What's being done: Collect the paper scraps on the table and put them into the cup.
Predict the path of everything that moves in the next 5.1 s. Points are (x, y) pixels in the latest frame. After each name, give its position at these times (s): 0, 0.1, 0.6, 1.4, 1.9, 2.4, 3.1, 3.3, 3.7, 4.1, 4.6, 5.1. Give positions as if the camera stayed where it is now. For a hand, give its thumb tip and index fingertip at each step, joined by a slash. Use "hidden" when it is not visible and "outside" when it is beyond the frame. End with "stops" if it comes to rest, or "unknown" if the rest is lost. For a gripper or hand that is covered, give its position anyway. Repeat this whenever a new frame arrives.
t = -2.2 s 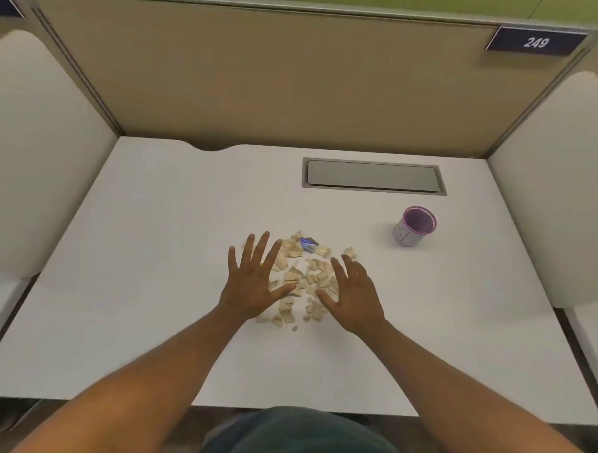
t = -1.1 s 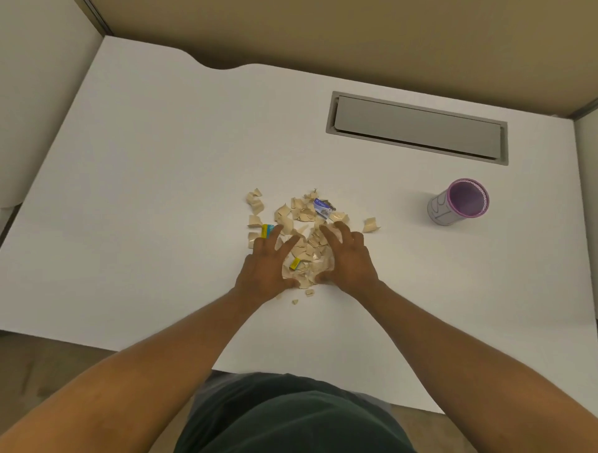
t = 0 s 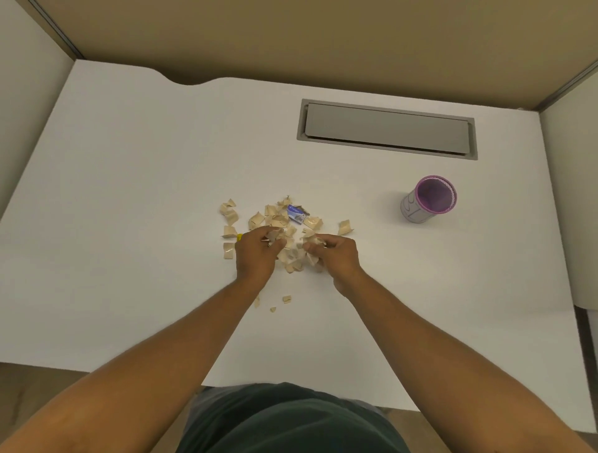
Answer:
beige paper scraps: (293, 245) (305, 241) (378, 213) (410, 200) (451, 195) (450, 200) (450, 200) (284, 239) (266, 225) (267, 229) (267, 223) (314, 212)
blue and white packet: (296, 214) (296, 214) (296, 214) (296, 214) (296, 214) (296, 214) (296, 214) (296, 214) (296, 214) (297, 218) (298, 224) (299, 230)
left hand: (284, 241)/(280, 233) (298, 238)/(292, 230) (386, 214)/(379, 205) (415, 199)/(409, 189) (451, 190)/(456, 181) (444, 185)/(440, 176) (277, 252)/(256, 219) (280, 258)/(269, 229) (263, 248)/(244, 196) (270, 247)/(262, 224) (256, 229)/(260, 222) (308, 209)/(305, 203)
right hand: (304, 246)/(308, 240) (318, 244)/(320, 238) (450, 190)/(442, 186) (457, 185)/(449, 176) (487, 237)/(480, 224) (461, 238)/(451, 229) (324, 235)/(334, 221) (301, 253)/(302, 236) (272, 249)/(276, 196) (280, 244)/(270, 224) (284, 229)/(277, 224) (319, 214)/(322, 206)

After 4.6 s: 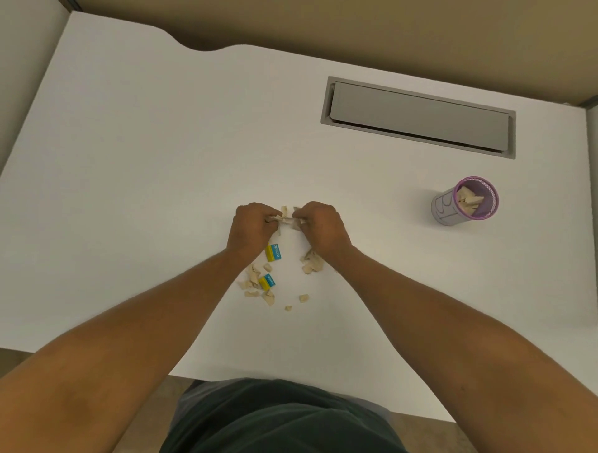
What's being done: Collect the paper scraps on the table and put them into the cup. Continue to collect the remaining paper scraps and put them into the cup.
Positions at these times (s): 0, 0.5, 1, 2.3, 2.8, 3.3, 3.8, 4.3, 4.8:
beige paper scraps: (287, 218) (341, 211) (479, 194) (499, 203) (322, 256) (315, 253) (301, 261) (304, 260) (372, 236)
yellow and teal packet: (273, 252) hidden hidden hidden hidden (297, 257) hidden hidden hidden
left hand: (273, 222)/(277, 215) (334, 206)/(331, 199) (470, 196)/(461, 186) (493, 204)/(493, 182) (322, 254)/(298, 229) (298, 268)/(284, 224) (301, 270)/(304, 246) (298, 263)/(299, 259) (365, 237)/(366, 231)
right hand: (304, 223)/(296, 217) (347, 212)/(349, 203) (499, 190)/(504, 183) (512, 208)/(510, 201) (357, 292)/(369, 246) (316, 271)/(340, 229) (308, 272)/(301, 258) (313, 258)/(310, 255) (383, 240)/(378, 234)

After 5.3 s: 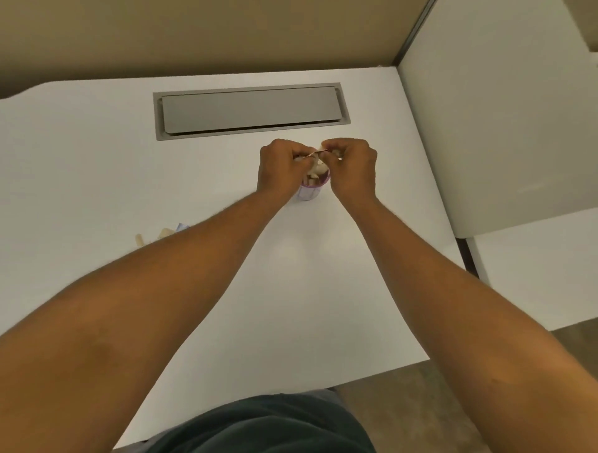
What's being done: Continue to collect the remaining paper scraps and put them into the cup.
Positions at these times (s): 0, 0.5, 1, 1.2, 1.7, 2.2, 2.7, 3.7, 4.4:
beige paper scraps: (316, 161) (312, 164) (309, 162) (311, 162) (316, 168) (306, 170) (313, 169) (313, 169) (149, 319)
yellow and teal packet: (132, 322) (132, 322) (132, 322) (132, 322) (132, 322) (132, 322) (132, 322) (132, 322) (117, 329)
left hand: (313, 158)/(311, 150) (321, 172)/(312, 148) (302, 175)/(308, 153) (302, 171)/(310, 155) (306, 159)/(310, 157) (296, 172)/(290, 168) (304, 170)/(299, 166) (164, 233)/(165, 233) (130, 315)/(119, 293)
right hand: (328, 154)/(325, 147) (317, 163)/(311, 163) (329, 168)/(325, 159) (327, 166)/(323, 158) (331, 153)/(326, 155) (308, 176)/(313, 151) (332, 154)/(322, 149) (257, 262)/(257, 240) (150, 319)/(144, 290)

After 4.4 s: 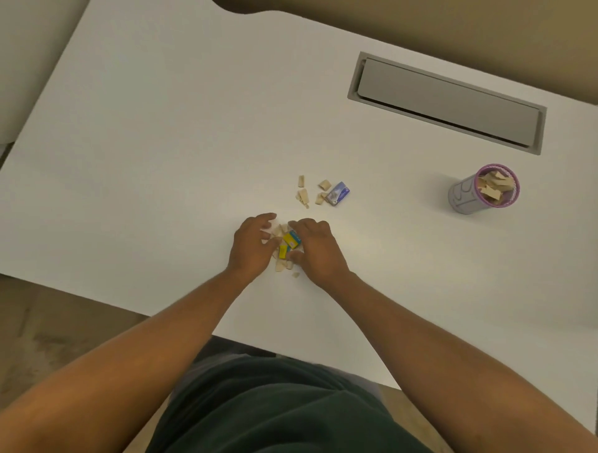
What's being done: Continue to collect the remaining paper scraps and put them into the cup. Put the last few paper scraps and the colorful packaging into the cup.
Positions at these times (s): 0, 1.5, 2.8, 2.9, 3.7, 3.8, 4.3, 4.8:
beige paper scraps: (280, 250) (307, 225) (297, 235) (298, 236) (300, 223) (304, 220) (345, 213) (406, 196)
yellow and teal packet: (292, 239) hidden hidden (358, 221) stops
yellow and teal packet: (284, 249) hidden hidden hidden hidden hidden (346, 241) (346, 241)
left hand: (276, 241)/(275, 218) (308, 238)/(301, 214) (300, 275)/(293, 229) (299, 269)/(295, 228) (287, 229)/(292, 225) (292, 226)/(293, 222) (352, 208)/(350, 202) (425, 198)/(425, 193)
right hand: (290, 252)/(292, 225) (316, 222)/(313, 220) (306, 212)/(301, 199) (311, 218)/(307, 208) (318, 217)/(312, 213) (319, 218)/(318, 211) (419, 202)/(419, 195) (491, 191)/(486, 182)

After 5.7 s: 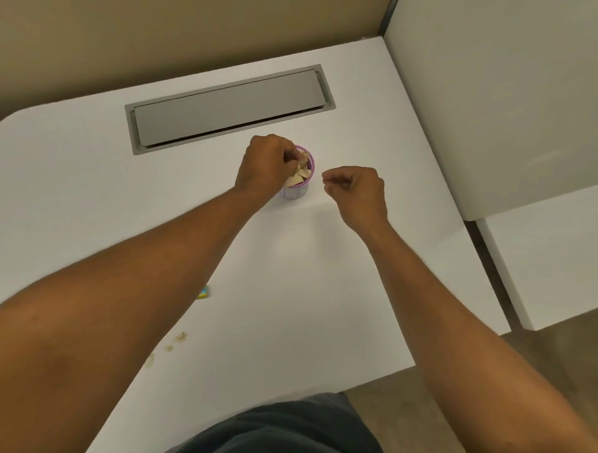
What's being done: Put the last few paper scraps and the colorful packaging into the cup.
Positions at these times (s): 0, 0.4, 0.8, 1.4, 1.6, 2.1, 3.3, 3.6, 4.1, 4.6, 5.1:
beige paper scraps: (300, 168) (299, 167) (301, 167) (294, 167) (294, 167) (294, 167) (294, 167) (294, 167) (287, 170) (297, 169) (298, 167)
left hand: (296, 162)/(297, 156) (298, 169)/(295, 150) (293, 176)/(293, 169) (162, 257)/(160, 257) (161, 336)/(134, 315) (164, 355)/(136, 316) (147, 342)/(151, 334) (154, 327)/(153, 319) (234, 220)/(234, 212) (292, 160)/(291, 153) (288, 162)/(288, 156)
right hand: (332, 184)/(324, 177) (328, 197)/(319, 191) (313, 231)/(307, 221) (247, 285)/(237, 277) (203, 320)/(191, 311) (185, 326)/(162, 307) (177, 327)/(173, 325) (195, 295)/(196, 286) (289, 163)/(279, 161) (306, 167)/(309, 155) (303, 256)/(304, 232)

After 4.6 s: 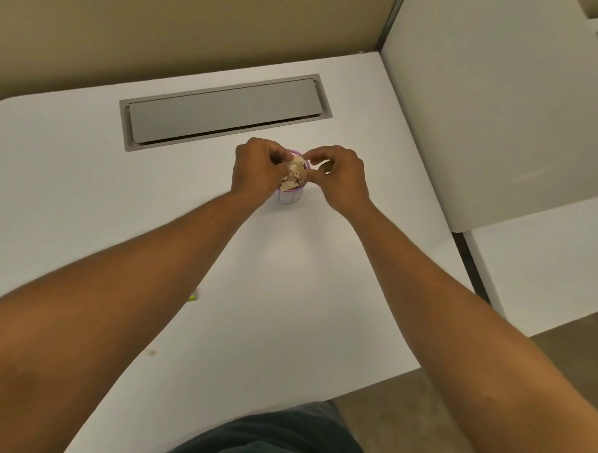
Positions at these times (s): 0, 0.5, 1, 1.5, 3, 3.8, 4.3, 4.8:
left hand: (289, 165)/(288, 157) (285, 166)/(285, 161) (124, 274)/(115, 254) (140, 306)/(123, 283) (115, 316)/(124, 291) (267, 176)/(269, 172) (257, 155)/(258, 149) (149, 266)/(144, 254)
right hand: (303, 172)/(307, 161) (295, 261)/(297, 237) (296, 262)/(298, 240) (194, 302)/(183, 285) (160, 349)/(154, 347) (295, 162)/(292, 157) (307, 156)/(304, 150) (182, 304)/(180, 281)

